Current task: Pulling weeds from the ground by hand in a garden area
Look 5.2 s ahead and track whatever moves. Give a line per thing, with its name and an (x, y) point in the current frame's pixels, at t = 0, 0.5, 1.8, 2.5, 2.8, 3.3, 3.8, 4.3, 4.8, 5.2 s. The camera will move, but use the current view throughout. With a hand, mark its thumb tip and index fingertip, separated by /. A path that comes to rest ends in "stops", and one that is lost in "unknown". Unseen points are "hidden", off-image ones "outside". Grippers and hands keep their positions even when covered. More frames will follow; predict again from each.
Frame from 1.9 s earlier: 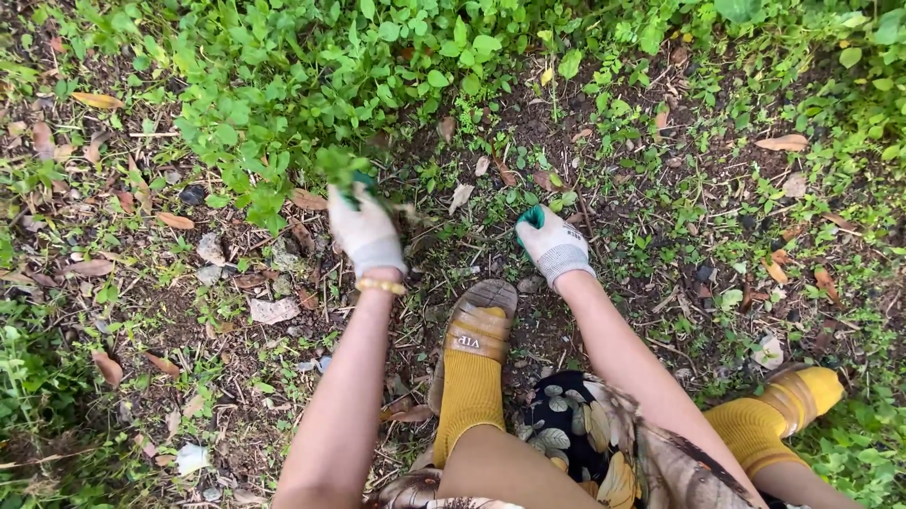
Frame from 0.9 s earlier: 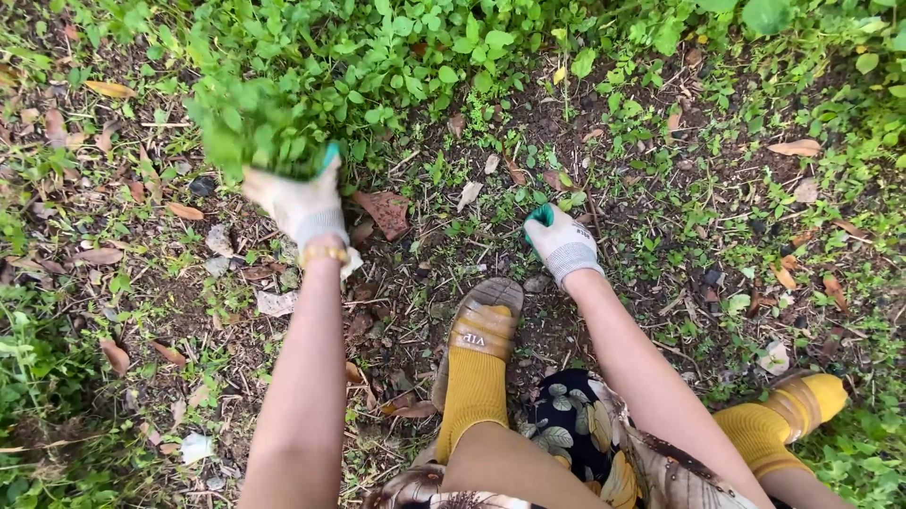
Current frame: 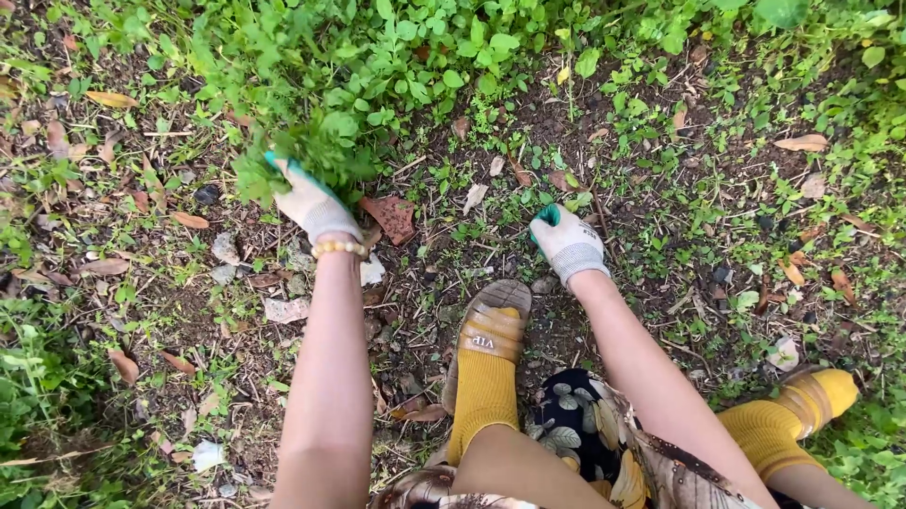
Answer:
large bunch of leafy green weeds: (304, 153) (229, 217) (303, 121) hidden hidden hidden hidden hidden hidden hidden
handful of small green weeds: hidden hidden hidden hidden hidden (343, 131) (352, 179) (383, 84) (312, 221) (366, 171)
left hand: (276, 154)/(288, 166) (294, 198)/(217, 222) (314, 148)/(270, 130) unknown

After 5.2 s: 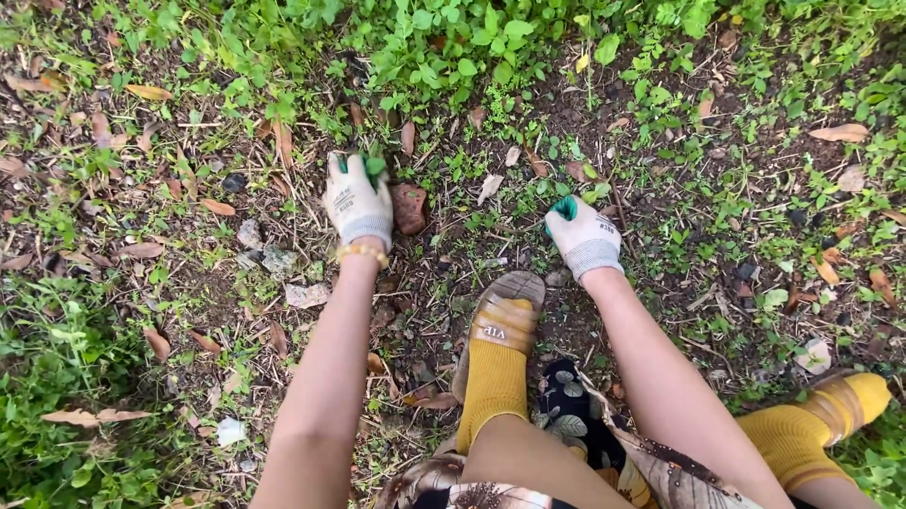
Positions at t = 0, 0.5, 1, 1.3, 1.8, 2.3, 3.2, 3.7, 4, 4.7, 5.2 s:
handful of small green weeds: (374, 161) (324, 196) (324, 118) (316, 163) (462, 161) (410, 199) (473, 178) (450, 174) (463, 191) (477, 207) (527, 110)
small tuft of weed sprigs: hidden hidden hidden hidden hidden hidden hidden (571, 176) (520, 142) (549, 202) (564, 186)
left hand: (386, 178)/(363, 167) (331, 185)/(333, 182) (336, 121)/(324, 104) (327, 159)/(337, 156) (464, 171)/(458, 152) (426, 197)/(423, 191) (474, 181)/(458, 162) (461, 180)/(460, 169) (472, 189)/(457, 183) (472, 218)/(471, 210) (518, 128)/(509, 96)
right hand: (551, 214)/(558, 219) (549, 217)/(556, 222) (549, 221)/(557, 225) (550, 221)/(558, 225) (551, 222)/(559, 226) (536, 224)/(550, 209) (516, 207)/(528, 178) (545, 184)/(552, 174) (512, 154)/(524, 126) (536, 206)/(541, 193) (547, 186)/(554, 179)

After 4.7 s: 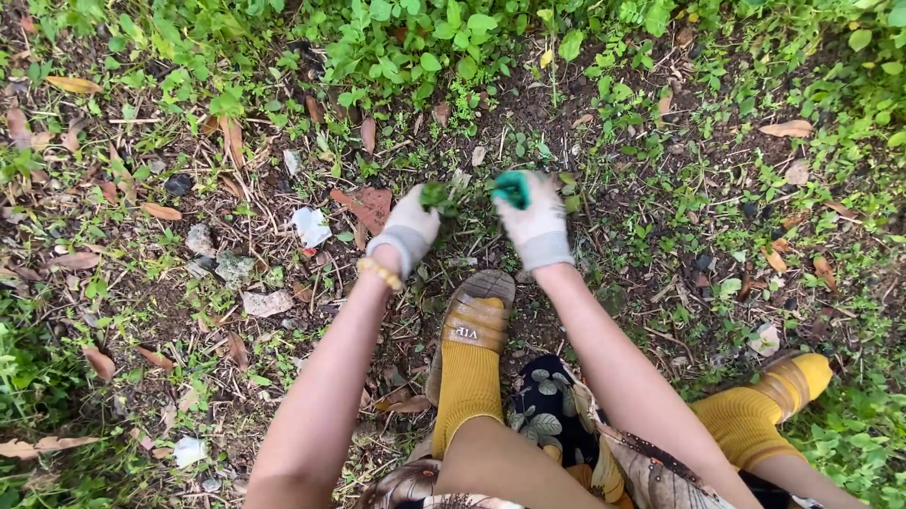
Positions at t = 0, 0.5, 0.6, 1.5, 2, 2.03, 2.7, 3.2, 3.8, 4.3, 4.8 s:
handful of small green weeds: (437, 197) (485, 96) (499, 94) (433, 66) (415, 154) (424, 152) (431, 158) (462, 146) (499, 90) (517, 55) (544, 19)
small tuft of weed sprigs: (508, 191) (523, 174) (525, 175) (529, 175) (527, 175) (527, 174) (559, 147) (566, 76) (531, 119) (656, 114) (614, 56)
left hand: (432, 207)/(431, 199) (476, 115)/(467, 82) (488, 108)/(482, 89) (483, 91)/(465, 61) (424, 157)/(413, 144) (431, 153)/(417, 141) (438, 169)/(436, 163) (477, 143)/(470, 150) (512, 82)/(475, 89) (541, 63)/(530, 69) (574, 8)/(572, 26)
right hand: (496, 195)/(500, 181) (507, 174)/(513, 168) (505, 178)/(511, 170) (509, 178)/(514, 170) (506, 180)/(512, 172) (506, 180)/(512, 171) (535, 154)/(547, 139) (541, 76)/(564, 55) (522, 120)/(522, 116) (629, 118)/(664, 104) (607, 68)/(634, 33)

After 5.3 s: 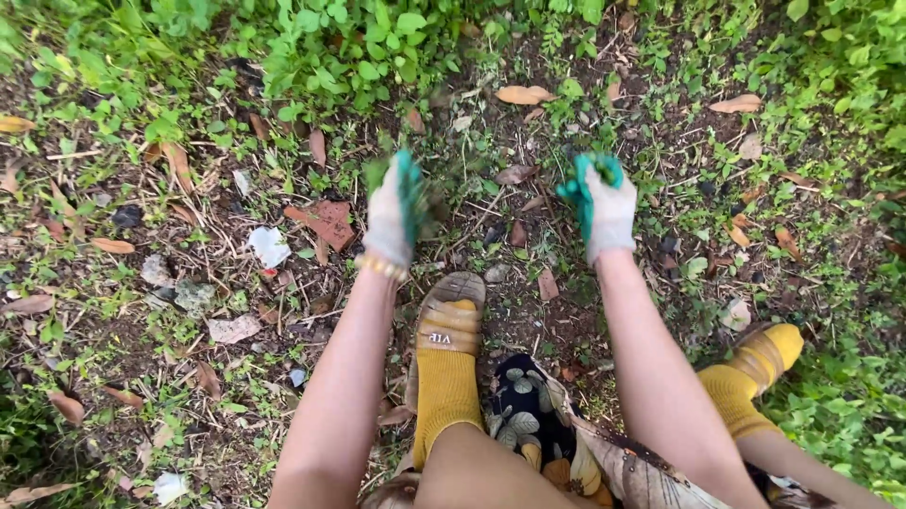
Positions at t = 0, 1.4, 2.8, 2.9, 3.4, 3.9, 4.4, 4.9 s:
handful of small green weeds: (382, 175) (476, 169) (469, 169) (475, 169) (472, 168) (472, 168) (477, 169) (485, 172)
small tuft of weed sprigs: (600, 167) (644, 201) (658, 175) (676, 172) (609, 127) (583, 124) (580, 117) (589, 90)
left hand: (399, 153)/(413, 160) (489, 166)/(491, 191) (486, 174)/(477, 179) (495, 169)/(482, 190) (490, 169)/(486, 180) (485, 178)/(482, 171) (488, 181)/(487, 171) (499, 166)/(494, 192)
right hand: (581, 157)/(585, 154) (633, 193)/(639, 190) (642, 176)/(661, 169) (662, 165)/(665, 164) (589, 139)/(611, 123) (564, 135)/(589, 113) (572, 127)/(576, 114) (596, 105)/(614, 84)

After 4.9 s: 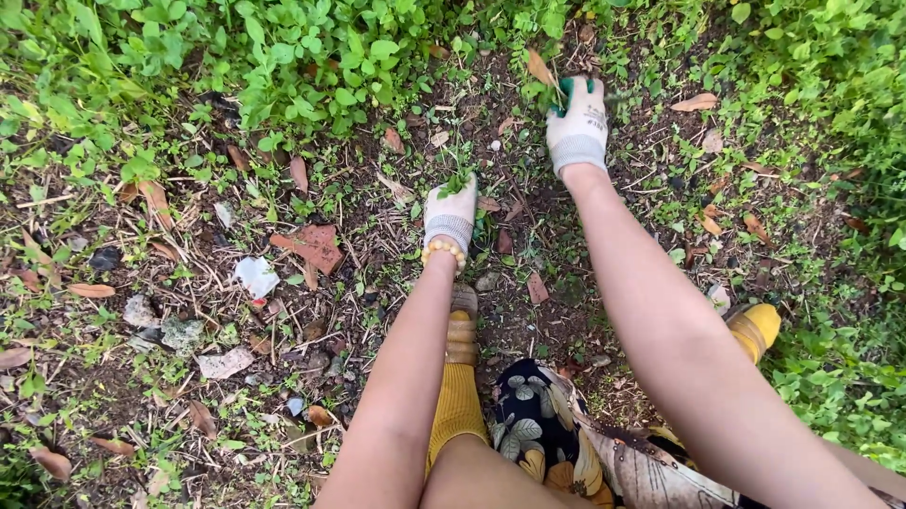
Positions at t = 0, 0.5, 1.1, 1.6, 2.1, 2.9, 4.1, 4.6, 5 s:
handful of small green weeds: (457, 180) (453, 179) (447, 169) (313, 214) (327, 214) (486, 238) (460, 200) (461, 208) (401, 213)
small tuft of weed sprigs: (552, 95) (554, 28) (462, 145) hidden hidden hidden hidden hidden hidden
small tuft of weed sprigs: hidden hidden hidden hidden hidden hidden (678, 233) (677, 228) (442, 238)
left hand: (471, 174)/(468, 199) (466, 171)/(463, 190) (457, 191)/(448, 171) (330, 198)/(348, 201) (337, 198)/(354, 207) (516, 245)/(498, 236) (481, 193)/(489, 217) (485, 201)/(492, 224) (420, 212)/(417, 206)
right hand: (560, 109)/(575, 88) (547, 48)/(578, 14) (473, 156)/(474, 138) (514, 219)/(510, 200) (490, 245)/(502, 229) (594, 259)/(603, 255) (666, 227)/(682, 223) (663, 221)/(665, 221) (431, 256)/(430, 211)

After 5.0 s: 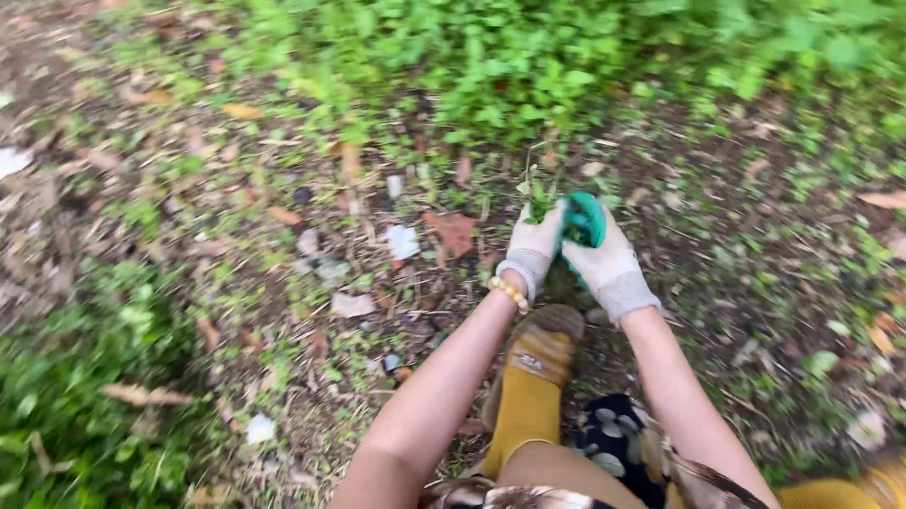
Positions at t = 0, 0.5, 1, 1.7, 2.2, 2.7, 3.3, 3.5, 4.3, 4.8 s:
clump of broad-leaved weeds: hidden hidden hidden hidden hidden (628, 99) (630, 53) (632, 80) (641, 52) (656, 79)
left hand: (562, 204)/(557, 201) (90, 359)/(45, 450) (483, 194)/(411, 152) (549, 222)/(533, 165) (520, 280)/(507, 238) (557, 241)/(538, 198) (498, 139)/(511, 103) (535, 172)/(528, 133) (463, 166)/(483, 171) (509, 181)/(531, 192)
right hand: (564, 242)/(575, 204) (537, 251)/(536, 222) (541, 222)/(540, 207) (568, 226)/(559, 199) (598, 198)/(560, 168) (599, 168)/(596, 160) (589, 113)/(590, 96) (592, 135)/(597, 128) (611, 122)/(600, 88) (596, 152)/(608, 146)

